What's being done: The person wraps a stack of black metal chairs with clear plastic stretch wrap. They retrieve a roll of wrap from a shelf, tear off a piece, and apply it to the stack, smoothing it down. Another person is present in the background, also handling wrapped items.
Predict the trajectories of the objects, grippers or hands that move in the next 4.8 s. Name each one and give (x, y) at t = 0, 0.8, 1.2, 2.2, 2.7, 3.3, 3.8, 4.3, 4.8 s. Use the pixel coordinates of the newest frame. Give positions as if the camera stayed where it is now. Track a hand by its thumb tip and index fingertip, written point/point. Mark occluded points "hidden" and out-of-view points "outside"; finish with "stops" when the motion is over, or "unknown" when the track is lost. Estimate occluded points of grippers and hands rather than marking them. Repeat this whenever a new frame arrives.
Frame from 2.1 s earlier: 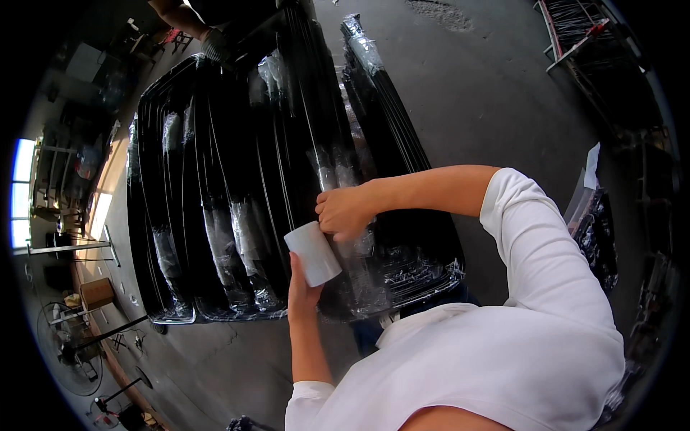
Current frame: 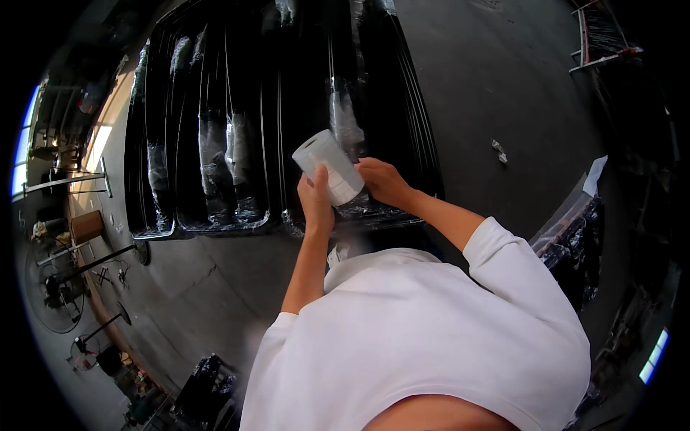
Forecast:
small roll of clear stretch wrap: (329, 167) (501, 223) (330, 235) (323, 210) (340, 235) (267, 337) (216, 343) (163, 321) (140, 296)
left hand: (324, 167)/(326, 161) (494, 264)/(494, 190) (342, 249)/(327, 224) (319, 203)/(316, 202) (333, 232)/(335, 229) (254, 338)/(259, 329) (203, 350)/(202, 342) (150, 322)/(160, 307) (127, 294)/(138, 283)
right hand: (363, 178)/(356, 178) (491, 217)/(464, 190) (329, 150)/(359, 127) (324, 154)/(336, 129) (352, 249)/(353, 225) (267, 346)/(264, 323) (210, 340)/(211, 333) (163, 306)/(173, 310) (136, 297)/(145, 288)

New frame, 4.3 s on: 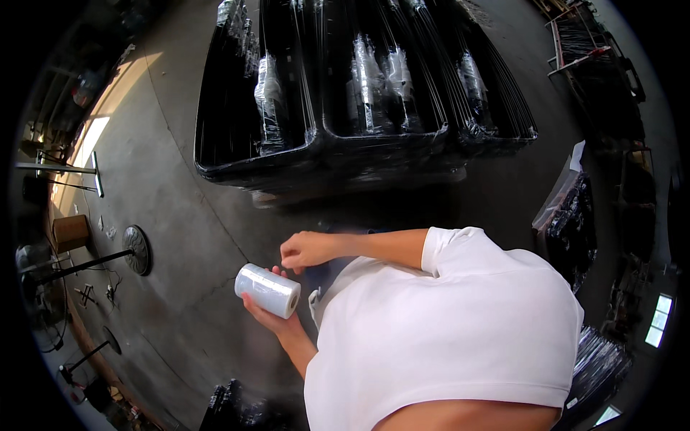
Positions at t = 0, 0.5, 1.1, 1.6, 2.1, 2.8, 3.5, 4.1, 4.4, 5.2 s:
small roll of clear stretch wrap: (267, 290) (208, 258) (151, 212) (109, 174) (83, 146) (103, 79) (155, 37) (192, 20) (195, 19) (194, 3)
left hand: (241, 293)/(256, 269) (182, 255)/(196, 244) (142, 214)/(144, 210) (96, 177)/(107, 172) (73, 146)/(86, 137) (96, 71)/(110, 70) (158, 24)/(165, 32) (198, 5)/(205, 17) (202, 5)/(209, 16) outside
right hand: (280, 254)/(288, 266) (209, 255)/(218, 245) (145, 209)/(158, 213) (110, 157)/(109, 176) (85, 136)/(81, 155) (109, 72)/(101, 91) (159, 43)/(146, 53) (207, 51)/(215, 51) (269, 111)/(279, 111) (259, 76)/(260, 76)

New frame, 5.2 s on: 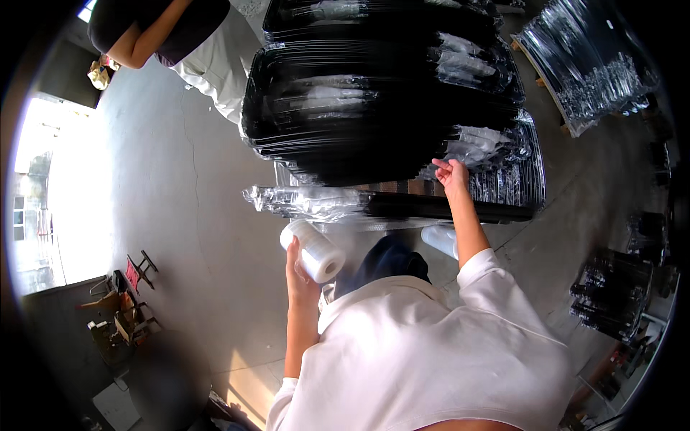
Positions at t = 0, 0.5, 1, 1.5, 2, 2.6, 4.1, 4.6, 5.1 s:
small roll of clear stretch wrap: (313, 251) (219, 286) (183, 247) (163, 186) (172, 160) (206, 219) (199, 195) (229, 185) (227, 183)
left hand: (291, 240)/(304, 232) (199, 280)/(216, 271) (169, 240)/(186, 238) (153, 175)/(170, 179) (172, 143)/(183, 154) (208, 211)/(221, 213) (192, 188)/(217, 188) (222, 174)/(250, 172) (221, 162)/(245, 169)
right hand: (449, 159)/(446, 159) (301, 181)/(323, 166) (257, 175)/(272, 154) (253, 159)/(276, 150) (314, 167)/(348, 186) (359, 209)/(389, 217) unknown

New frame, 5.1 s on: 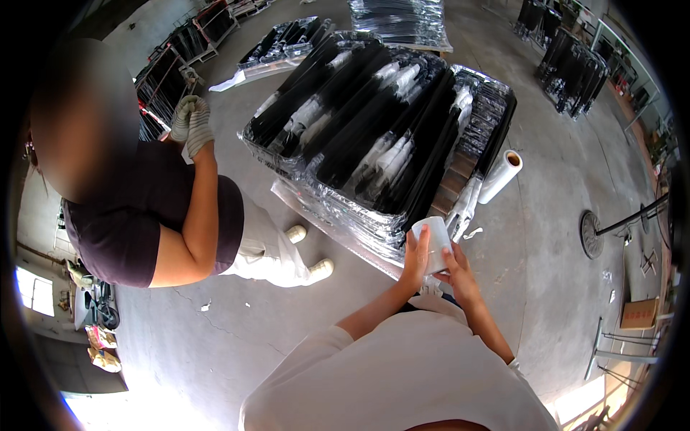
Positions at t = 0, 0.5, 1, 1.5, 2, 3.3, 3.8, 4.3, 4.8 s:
small roll of clear stretch wrap: (433, 245) (454, 259) (451, 260) (432, 270) (461, 293) (578, 417) hidden hidden hidden
left hand: (425, 228)/(425, 230) (436, 236)/(447, 231) (455, 255)/(434, 234) (416, 245)/(420, 246) (459, 271)/(460, 261) (587, 409)/(576, 416) unknown
right hand: (445, 251)/(445, 243) (451, 266)/(457, 257) (462, 264)/(447, 267) (457, 263)/(424, 271) (487, 288)/(448, 301) (568, 416)/(577, 425) unknown

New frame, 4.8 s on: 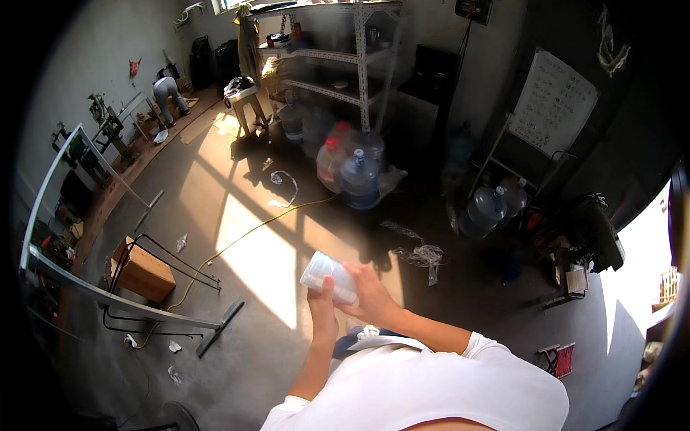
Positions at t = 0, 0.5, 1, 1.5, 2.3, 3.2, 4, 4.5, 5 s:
small roll of clear stretch wrap: (331, 279) (303, 162) (264, 125) (257, 92) (307, 50) hidden hidden hidden hidden
left hand: (329, 279)/(328, 271) (299, 159)/(306, 160) (258, 121)/(260, 128) (251, 92)/(252, 94) (294, 63)/(294, 63) (261, 82)/(263, 84) (216, 143)/(206, 153) (176, 191)/(177, 203) (158, 237)/(156, 249)
right hand: (342, 305)/(349, 265) (324, 156)/(307, 170) (266, 134)/(275, 119) (259, 91)/(267, 90) (303, 51)/(312, 44) (266, 73)/(265, 75) (224, 140)/(215, 145) (178, 190)/(174, 198) (161, 251)/(158, 261)

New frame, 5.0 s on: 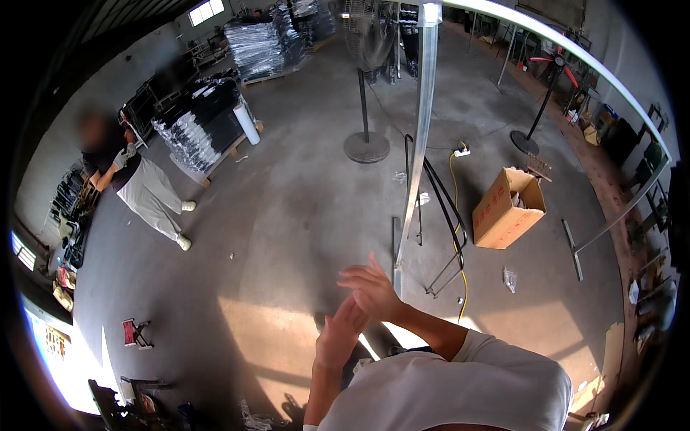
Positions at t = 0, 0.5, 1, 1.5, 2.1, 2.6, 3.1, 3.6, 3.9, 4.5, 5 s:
left hand: (325, 315)/(357, 293) (234, 233)/(264, 222) (208, 194)/(221, 191) (194, 168)/(200, 167) (193, 160)/(201, 171) (192, 165)/(200, 173) (200, 168)/(208, 164) (200, 166)/(207, 174) (197, 168)/(204, 178) (207, 170)/(214, 169) (197, 166)/(203, 176)
right hand: (354, 297)/(342, 285) (268, 227)/(268, 216) (227, 201)/(230, 192) (199, 172)/(198, 180) (194, 164)/(192, 168) (194, 167)/(195, 167) (200, 163)/(196, 169) (197, 164)/(196, 169) (195, 167)/(194, 173) (208, 169)/(202, 174) (201, 172)/(199, 177)

